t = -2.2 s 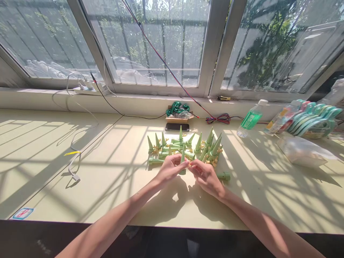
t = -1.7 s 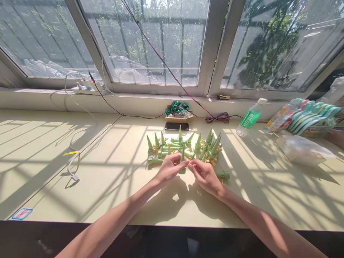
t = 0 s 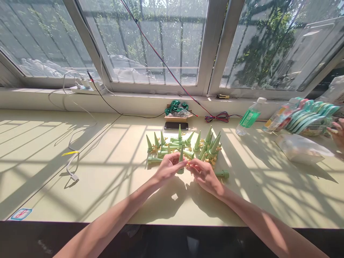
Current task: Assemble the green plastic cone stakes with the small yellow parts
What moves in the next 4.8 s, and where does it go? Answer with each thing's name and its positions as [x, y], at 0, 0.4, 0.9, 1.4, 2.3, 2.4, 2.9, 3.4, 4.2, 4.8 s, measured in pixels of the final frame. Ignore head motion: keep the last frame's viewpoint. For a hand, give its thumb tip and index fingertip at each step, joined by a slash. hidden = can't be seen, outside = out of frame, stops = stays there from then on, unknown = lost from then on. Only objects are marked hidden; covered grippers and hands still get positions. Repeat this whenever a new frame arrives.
green plastic cone stake: [181, 159] [182, 159] [182, 159] [183, 159] [183, 160] [184, 163] [181, 150] [191, 139] stops
left hand: [190, 162]/[187, 164] [191, 162]/[187, 164] [192, 163]/[187, 165] [188, 162]/[185, 168] [188, 161]/[186, 164] [187, 163]/[186, 163] [185, 156]/[181, 157] [190, 140]/[189, 141] [193, 138]/[190, 143] [194, 140]/[190, 145]
right hand: [188, 168]/[189, 170] [189, 167]/[190, 170] [189, 168]/[190, 171] [188, 167]/[190, 170] [189, 167]/[194, 175] [188, 168]/[195, 176] [184, 175]/[193, 182] stops

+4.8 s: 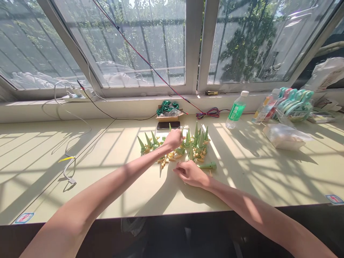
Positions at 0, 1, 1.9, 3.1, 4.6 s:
left hand: [185, 138]/[181, 143] [180, 133]/[181, 126] [176, 140]/[173, 143] [178, 164]/[177, 166] [172, 150]/[172, 155]
right hand: [176, 171]/[184, 176] [176, 171]/[182, 176] [177, 167]/[184, 174] [180, 162]/[178, 163] [183, 162]/[177, 156]

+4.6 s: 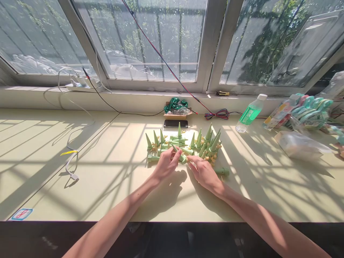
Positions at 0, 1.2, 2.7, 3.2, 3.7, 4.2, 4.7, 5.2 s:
green plastic cone stake: [180, 156] [185, 162] [182, 164] [182, 164] [185, 163] [184, 161] [182, 160] [182, 158]
left hand: [183, 150]/[182, 155] [185, 158]/[186, 159] unknown
right hand: [191, 164]/[185, 157] [192, 164]/[186, 160] [189, 173]/[185, 174] [191, 168]/[185, 163] [193, 167]/[184, 161] [194, 165]/[186, 161] [193, 164]/[186, 164] [196, 165]/[189, 164]

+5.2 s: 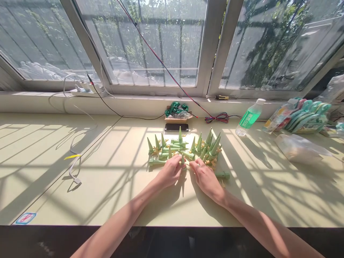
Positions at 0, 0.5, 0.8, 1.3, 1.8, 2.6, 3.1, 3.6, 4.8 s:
left hand: [184, 164]/[185, 166] [183, 158]/[184, 159] [184, 159]/[185, 160] [190, 165]/[189, 168] [189, 162]/[187, 165] [190, 167]/[189, 170] [188, 171]/[185, 173] [189, 164]/[187, 168] [190, 163]/[190, 164]

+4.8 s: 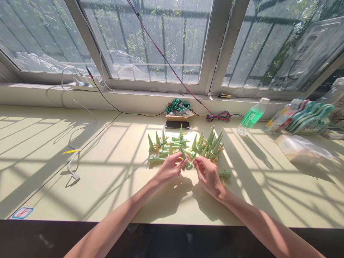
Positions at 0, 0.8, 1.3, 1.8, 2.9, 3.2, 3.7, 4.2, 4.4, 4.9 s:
green plastic cone stake: [186, 160] [186, 161] [187, 162] [189, 161] [188, 166] [188, 167] [192, 158] [188, 162] [189, 165] [189, 160]
left hand: [191, 161]/[191, 162] [190, 162]/[191, 163] [189, 166]/[193, 165] [187, 164]/[191, 159] [190, 164]/[189, 159] [189, 166]/[191, 161] [190, 164]/[187, 157] [185, 154]/[189, 176] [187, 158]/[190, 174] [193, 168]/[192, 163]

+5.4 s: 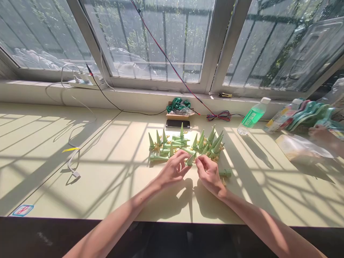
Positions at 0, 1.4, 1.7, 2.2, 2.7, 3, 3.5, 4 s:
left hand: [192, 167]/[193, 162] [193, 167]/[191, 159] [191, 166]/[193, 159] [189, 158]/[188, 159] [191, 162]/[189, 168] [194, 167]/[190, 165] [192, 166]/[195, 161] [189, 155]/[190, 164]

